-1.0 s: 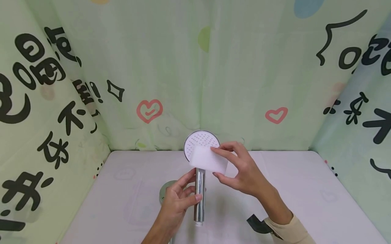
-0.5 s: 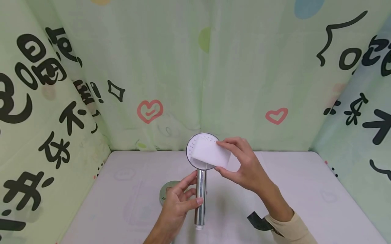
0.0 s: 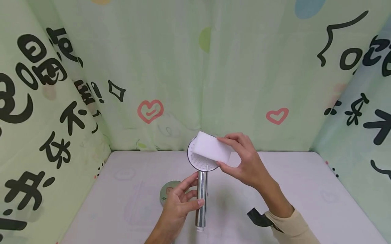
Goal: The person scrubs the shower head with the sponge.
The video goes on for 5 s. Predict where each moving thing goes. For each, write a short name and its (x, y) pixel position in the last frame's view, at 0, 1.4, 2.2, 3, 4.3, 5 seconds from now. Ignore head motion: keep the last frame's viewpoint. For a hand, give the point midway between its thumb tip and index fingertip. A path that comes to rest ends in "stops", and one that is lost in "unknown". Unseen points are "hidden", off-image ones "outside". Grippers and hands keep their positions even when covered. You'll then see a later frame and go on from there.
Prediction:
white sponge: (213, 148) (210, 156) (209, 156) (211, 145) (208, 153) (206, 162)
right hand: (223, 152) (221, 158) (220, 157) (223, 149) (220, 157) (217, 164)

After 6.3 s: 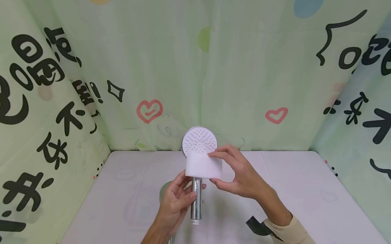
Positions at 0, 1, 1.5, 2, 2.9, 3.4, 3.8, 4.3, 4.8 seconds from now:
chrome shower head: (198, 167) (199, 166) (196, 163) (197, 163) (198, 163) (194, 161) (192, 159) (187, 157) (187, 157)
white sponge: (204, 165) (204, 169) (203, 177) (202, 178) (202, 171) (201, 178) (201, 185) (203, 191) (203, 196)
left hand: (201, 178) (202, 177) (199, 174) (199, 174) (200, 174) (197, 171) (195, 168) (194, 166) (193, 165)
right hand: (215, 167) (216, 170) (215, 178) (214, 179) (214, 172) (213, 179) (213, 186) (215, 191) (214, 195)

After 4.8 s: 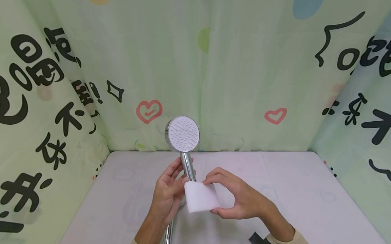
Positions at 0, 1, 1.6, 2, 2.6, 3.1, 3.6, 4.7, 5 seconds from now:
chrome shower head: (186, 157) (192, 162) (195, 162) (197, 164) (197, 165) (198, 166) (199, 167) (194, 161) (192, 159)
white sponge: (202, 197) (202, 187) (203, 179) (203, 173) (203, 174) (206, 174) (207, 175) (205, 183) (205, 188)
left hand: (192, 166) (196, 172) (197, 173) (202, 175) (204, 177) (204, 178) (202, 179) (199, 173) (197, 170)
right hand: (213, 196) (213, 189) (214, 181) (214, 176) (214, 177) (216, 177) (216, 177) (215, 186) (215, 190)

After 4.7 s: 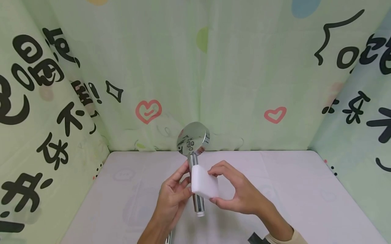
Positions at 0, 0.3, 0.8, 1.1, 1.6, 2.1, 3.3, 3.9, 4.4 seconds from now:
white sponge: (205, 182) (205, 187) (205, 195) (205, 200) (205, 195) (206, 186) (209, 169) (208, 169) (207, 176)
right hand: (215, 185) (215, 189) (216, 196) (216, 199) (216, 195) (216, 187) (220, 171) (219, 172) (218, 179)

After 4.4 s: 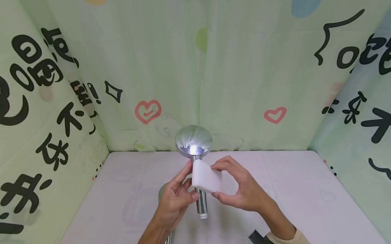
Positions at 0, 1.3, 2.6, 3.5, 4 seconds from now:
white sponge: (206, 177) (207, 198) (208, 171) (211, 180) (211, 183)
right hand: (218, 180) (218, 196) (219, 174) (219, 185) (219, 185)

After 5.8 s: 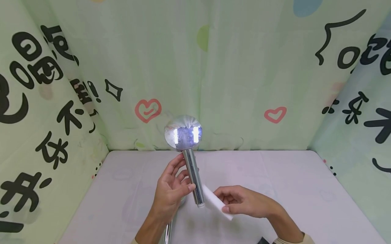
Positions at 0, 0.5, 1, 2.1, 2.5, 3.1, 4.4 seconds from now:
chrome shower head: (189, 155) (186, 155) (184, 159) (190, 185) (200, 199) (203, 205) (203, 206)
white sponge: (217, 203) (218, 214) (221, 207) (235, 193) (241, 197) (244, 205) (244, 221)
left hand: (195, 168) (192, 168) (190, 170) (196, 194) (204, 209) (206, 216) (207, 216)
right hand: (223, 204) (225, 210) (231, 206) (244, 194) (249, 196) (252, 205) (252, 220)

